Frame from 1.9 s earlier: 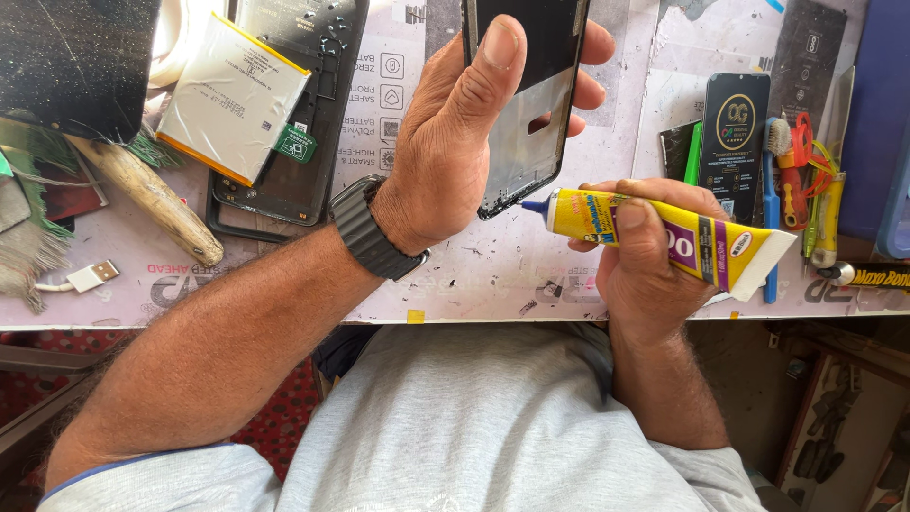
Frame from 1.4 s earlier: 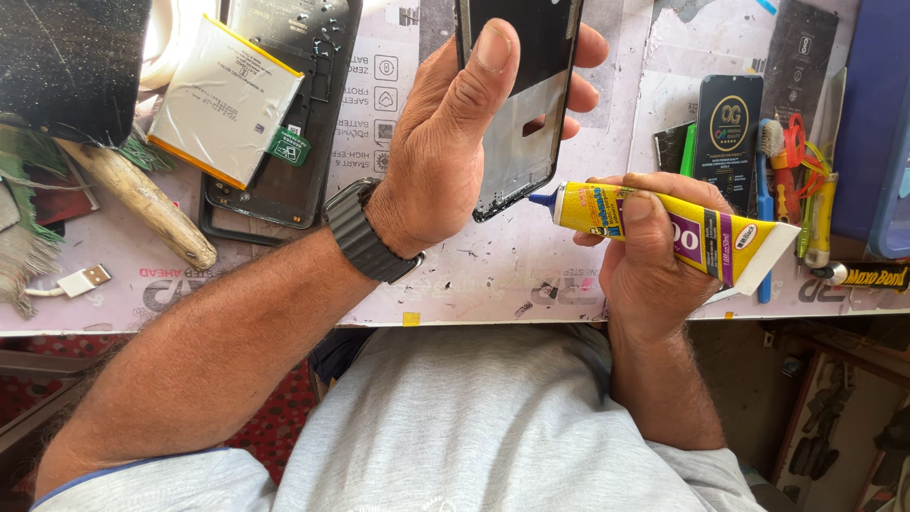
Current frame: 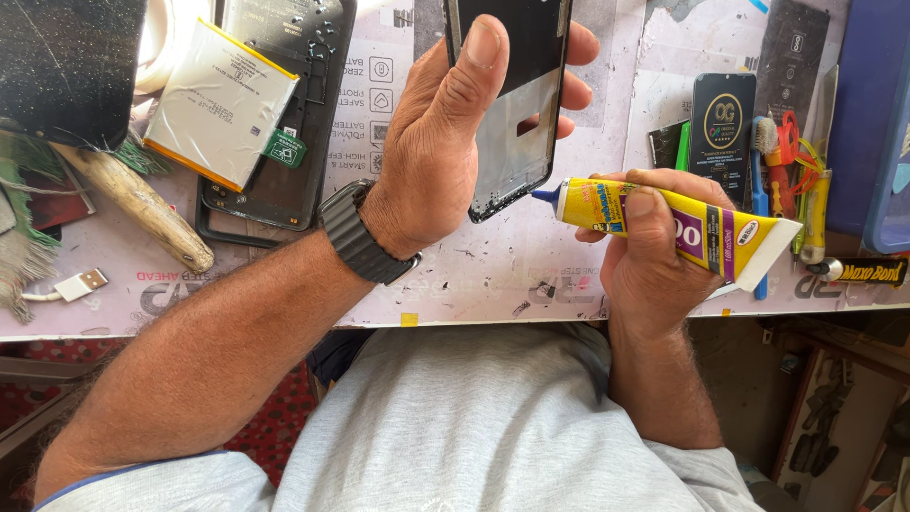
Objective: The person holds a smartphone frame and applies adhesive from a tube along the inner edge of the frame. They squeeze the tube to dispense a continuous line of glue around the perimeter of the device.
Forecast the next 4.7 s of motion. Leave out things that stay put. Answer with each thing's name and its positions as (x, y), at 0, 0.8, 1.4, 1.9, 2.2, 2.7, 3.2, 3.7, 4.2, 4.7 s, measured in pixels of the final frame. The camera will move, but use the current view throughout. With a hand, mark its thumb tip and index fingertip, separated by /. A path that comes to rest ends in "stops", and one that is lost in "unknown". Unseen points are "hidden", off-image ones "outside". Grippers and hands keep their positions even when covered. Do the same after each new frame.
right hand: (646, 193)/(646, 184) (640, 199)/(640, 187) (651, 191)/(651, 181) (651, 194)/(649, 184) (638, 199)/(637, 186) (653, 190)/(653, 179) (654, 189)/(655, 177) (658, 185)/(659, 174) (663, 185)/(667, 173) (654, 190)/(655, 179)

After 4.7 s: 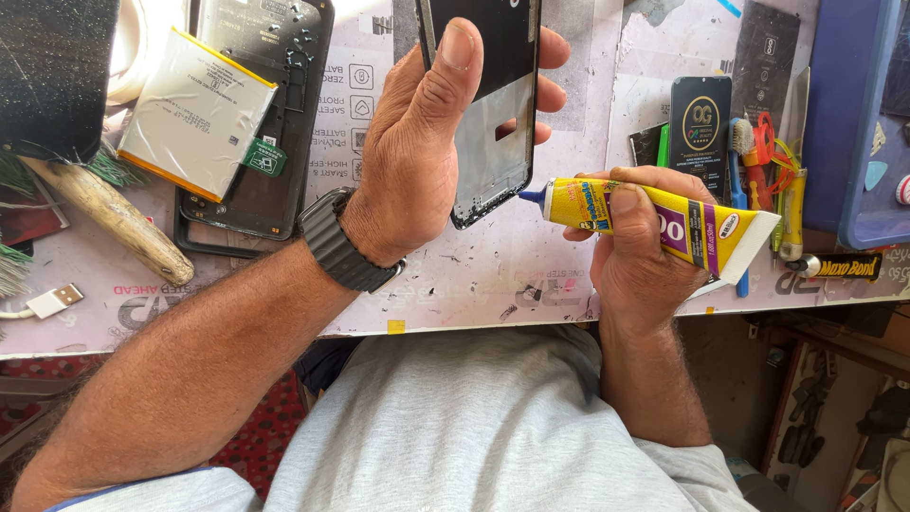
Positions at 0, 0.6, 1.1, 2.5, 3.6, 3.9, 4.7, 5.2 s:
black and silver smartphone frame: (496, 87) (494, 86) (491, 89) (488, 92) (482, 94) (485, 99) (484, 101) (476, 103)
left hand: (449, 47)/(539, 58) (451, 41)/(534, 47) (448, 42)/(533, 45) (447, 15)/(534, 46) (450, 16)/(518, 48) (457, 21)/(528, 60) (449, 39)/(519, 66) (441, 41)/(509, 54)
right hand: (633, 192)/(634, 180) (633, 187)/(633, 176) (636, 181)/(636, 172) (636, 182)/(641, 166) (627, 188)/(627, 174) (630, 184)/(632, 168) (624, 184)/(625, 171) (612, 189)/(614, 176)

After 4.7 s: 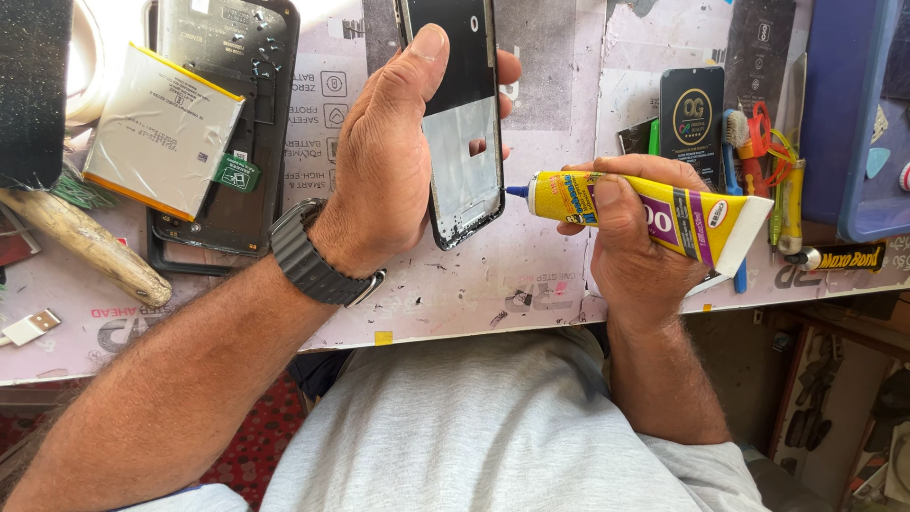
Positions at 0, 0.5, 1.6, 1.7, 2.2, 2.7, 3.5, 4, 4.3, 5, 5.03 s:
yellow adhesive tube with blue nozzle: (643, 209) (631, 217) (624, 217) (625, 217) (626, 206) (623, 210) (625, 199) (626, 209) (627, 208) (627, 195) (626, 194)
right hand: (613, 183)/(615, 169) (601, 189)/(603, 175) (594, 189)/(593, 180) (595, 189)/(594, 180) (596, 182)/(598, 166) (592, 186)/(593, 174) (593, 172)/(595, 159) (594, 183)/(593, 170) (595, 182)/(595, 169) (594, 169)/(595, 156) (594, 169)/(595, 156)

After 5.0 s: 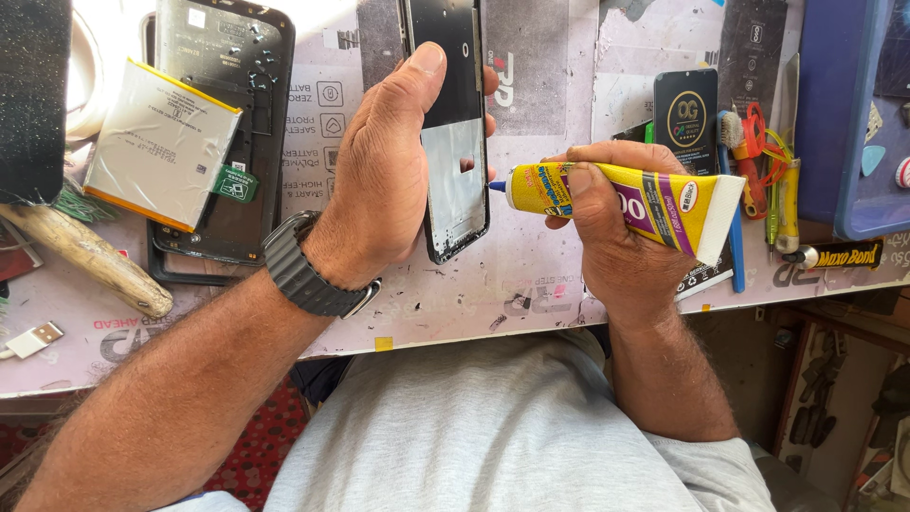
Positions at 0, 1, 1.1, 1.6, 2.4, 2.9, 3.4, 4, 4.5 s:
yellow adhesive tube with blue nozzle: (620, 198) (618, 206) (618, 208) (618, 211) (622, 193) (625, 184) (627, 181) stops
left hand: (417, 57)/(492, 78) (416, 52)/(489, 72) (416, 52)/(488, 72) (413, 51)/(490, 79) (419, 57)/(495, 91) (423, 61)/(495, 86) (424, 58)/(498, 86) stops
right hand: (587, 173)/(588, 160) (585, 179)/(586, 165) (585, 182)/(584, 166) (584, 184)/(583, 173) (587, 164)/(588, 154) (592, 161)/(592, 145) (591, 156)/(593, 143) (593, 155)/(597, 141) (600, 151)/(602, 141)

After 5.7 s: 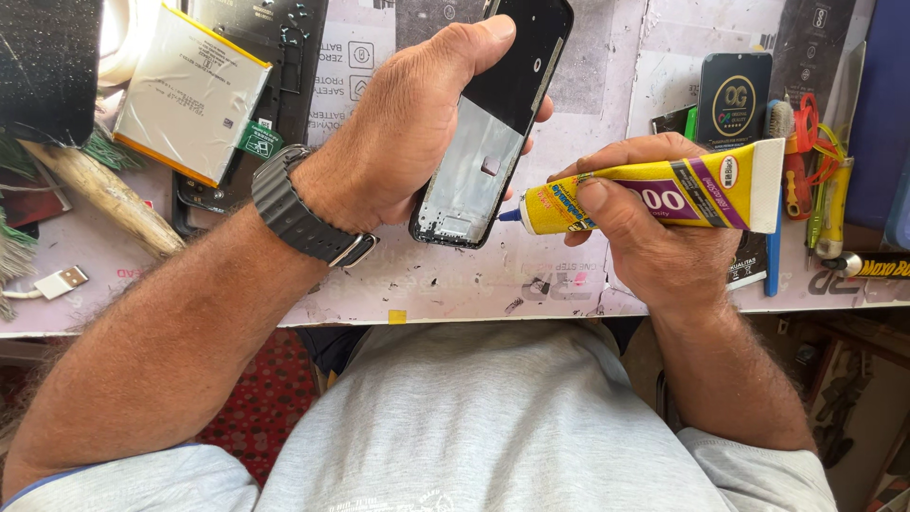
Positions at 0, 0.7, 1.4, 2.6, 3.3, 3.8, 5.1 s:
yellow adhesive tube with blue nozzle: (647, 195) (650, 188) (644, 191) (654, 178) (663, 156) (663, 156) (671, 142)
left hand: (489, 26)/(532, 73) (490, 36)/(530, 83) (486, 36)/(528, 93) (488, 41)/(530, 100) (492, 45)/(529, 106) (489, 41)/(528, 104) (492, 45)/(535, 108)
right hand: (595, 185)/(595, 164) (593, 177)/(596, 164) (588, 181)/(590, 167) (595, 168)/(598, 155) (611, 149)/(616, 133) (610, 149)/(613, 132) (615, 130)/(622, 121)

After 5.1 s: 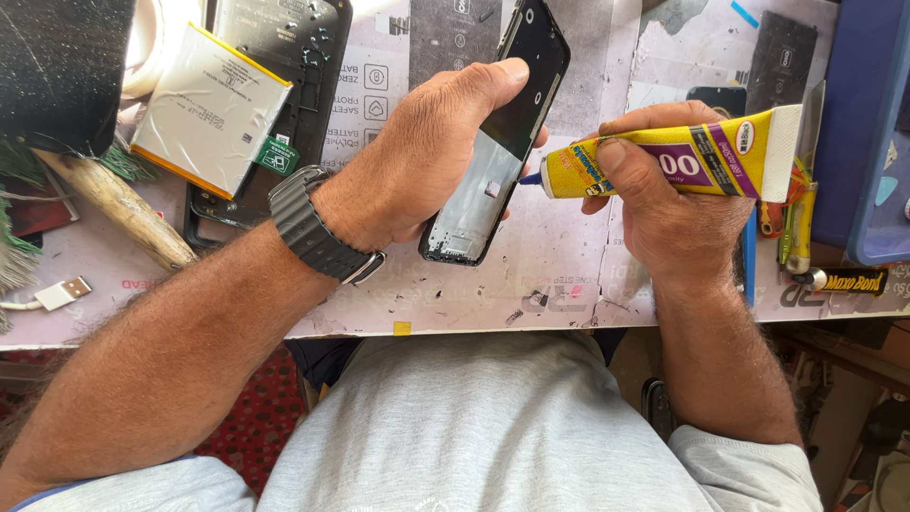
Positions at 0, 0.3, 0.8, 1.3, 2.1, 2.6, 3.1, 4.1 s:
yellow adhesive tube with blue nozzle: (664, 161) (666, 158) (665, 159) (664, 165) (672, 154) (680, 142) (686, 139) (689, 140)
right hand: (614, 149)/(619, 141) (617, 147)/(622, 136) (617, 148)/(619, 134) (615, 155)/(619, 138) (623, 141)/(627, 129) (629, 128)/(635, 115) (636, 123)/(645, 104) (639, 127)/(648, 110)

